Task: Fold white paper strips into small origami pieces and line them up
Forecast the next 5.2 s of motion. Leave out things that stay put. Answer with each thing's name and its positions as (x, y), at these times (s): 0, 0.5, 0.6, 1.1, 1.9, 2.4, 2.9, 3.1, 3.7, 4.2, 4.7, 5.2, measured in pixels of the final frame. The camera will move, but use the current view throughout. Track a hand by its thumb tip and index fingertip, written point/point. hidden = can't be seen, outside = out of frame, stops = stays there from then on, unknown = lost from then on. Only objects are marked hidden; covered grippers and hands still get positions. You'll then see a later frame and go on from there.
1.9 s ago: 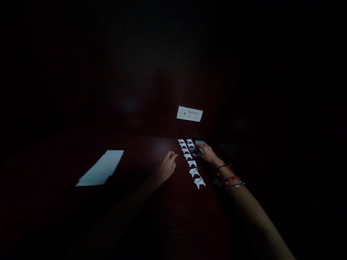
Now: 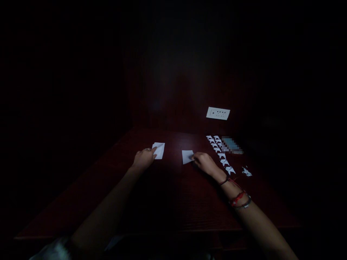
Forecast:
white paper sheet: (188, 157) (189, 159) (189, 161) (193, 165) (195, 169) (195, 170) (196, 171) stops
left hand: (157, 155)/(158, 148) (170, 155)/(172, 149) (180, 163)/(183, 156) (187, 174)/(191, 170) (182, 172)/(187, 167) (180, 170)/(185, 164) (184, 169)/(187, 163) (183, 169)/(186, 163) (183, 168)/(187, 160) (182, 169)/(187, 165) (181, 170)/(187, 164) (179, 171)/(187, 165)
right hand: (196, 160)/(193, 160) (197, 165)/(195, 165) (197, 168)/(196, 167) (201, 168)/(197, 156) (198, 164)/(191, 158) (197, 164)/(188, 161) (194, 161)/(189, 159) (195, 163)/(188, 162) (196, 167)/(187, 164) stops

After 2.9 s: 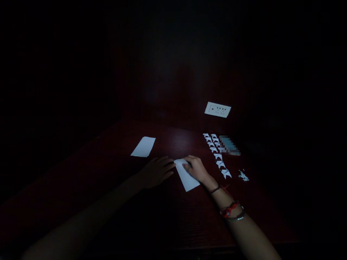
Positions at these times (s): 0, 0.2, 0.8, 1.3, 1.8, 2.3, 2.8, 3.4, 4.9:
left hand: (173, 173)/(177, 165) (172, 173)/(177, 165) (172, 172)/(177, 162) (171, 173)/(177, 167) (169, 173)/(177, 166) (167, 175)/(177, 168) (168, 174)/(178, 168) (169, 172)/(177, 169) (177, 162)/(177, 164)
right hand: (185, 164)/(180, 161) (186, 167)/(178, 164) (187, 170)/(177, 167) (187, 170)/(177, 168) (186, 171)/(178, 168) (189, 171)/(178, 169) (187, 170)/(179, 167) (196, 169)/(193, 170) (196, 168)/(195, 169)

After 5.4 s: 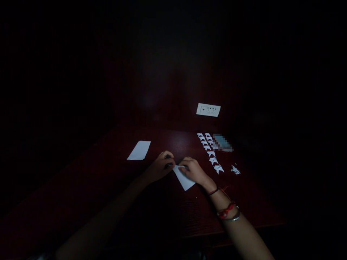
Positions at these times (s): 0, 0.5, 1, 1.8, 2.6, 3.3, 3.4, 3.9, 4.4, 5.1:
white paper sheet: (185, 178) (188, 173) (177, 163) (175, 171) (177, 171) (178, 169) (178, 169) (178, 169) (180, 170) (180, 175)
left hand: (173, 165)/(175, 167) (162, 155)/(163, 156) (175, 163)/(176, 161) (170, 170)/(176, 169) (171, 174)/(177, 168) (176, 174)/(177, 160) (176, 174)/(177, 159) (177, 177)/(176, 161) (175, 173)/(172, 158) (176, 178)/(177, 167)
right hand: (180, 168)/(178, 167) (187, 162)/(185, 164) (187, 160)/(187, 158) (185, 167)/(181, 169) (186, 163)/(183, 164) (182, 168)/(182, 163) (182, 167)/(181, 164) (186, 164)/(183, 160) (187, 163)/(183, 155) (184, 168)/(181, 160)

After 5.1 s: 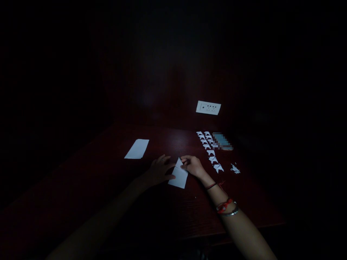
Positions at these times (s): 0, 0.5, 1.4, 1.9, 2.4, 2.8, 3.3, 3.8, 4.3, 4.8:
left hand: (174, 177)/(175, 165) (173, 177)/(178, 169) (169, 173)/(175, 168) (169, 173)/(176, 169) (169, 172)/(176, 165) (169, 173)/(176, 166) (171, 170)/(177, 167) (171, 170)/(177, 167) (174, 164)/(174, 166) (175, 165)/(177, 166)
right hand: (182, 167)/(180, 158) (184, 164)/(182, 157) (185, 165)/(181, 166) (182, 163)/(177, 162) (183, 171)/(177, 170) (184, 170)/(178, 172) (183, 172)/(181, 173) (182, 168)/(181, 165) (180, 166)/(181, 164) (180, 166)/(178, 167)

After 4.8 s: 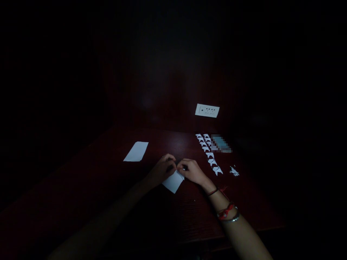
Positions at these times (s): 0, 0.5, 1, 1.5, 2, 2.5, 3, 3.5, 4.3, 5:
white paper sheet: (173, 181) (172, 177) (173, 176) (174, 175) (177, 173) (174, 173) (173, 174) (176, 168) (180, 169) (179, 171)
left hand: (175, 168)/(176, 170) (171, 165)/(172, 167) (173, 164)/(174, 167) (172, 166)/(173, 166) (169, 167)/(167, 169) (167, 169)/(172, 164) (167, 170)/(172, 165) (169, 171)/(171, 169) (170, 176)/(175, 172) (172, 175)/(175, 171)
right hand: (180, 170)/(177, 171) (187, 168)/(185, 170) (179, 167)/(179, 168) (179, 165)/(179, 165) (181, 165)/(180, 161) (178, 179)/(176, 166) (178, 178)/(176, 172) (181, 172)/(180, 162) (187, 162)/(187, 155) (186, 170)/(182, 168)

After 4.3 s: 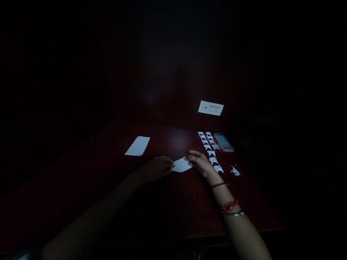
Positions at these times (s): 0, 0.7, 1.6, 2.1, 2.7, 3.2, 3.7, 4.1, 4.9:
left hand: (172, 171)/(176, 168) (173, 170)/(177, 166) (173, 172)/(178, 165) (173, 172)/(178, 164) (174, 174)/(179, 166) (173, 174)/(179, 165) (174, 172)/(179, 165) (176, 168)/(177, 167) (174, 159)/(175, 160)
right hand: (189, 158)/(189, 151) (188, 166)/(184, 164) (183, 172)/(180, 174) (186, 174)/(179, 174) (185, 168)/(179, 167) (185, 169)/(179, 166) (188, 170)/(187, 170) (196, 167)/(193, 167) (185, 160)/(183, 161)

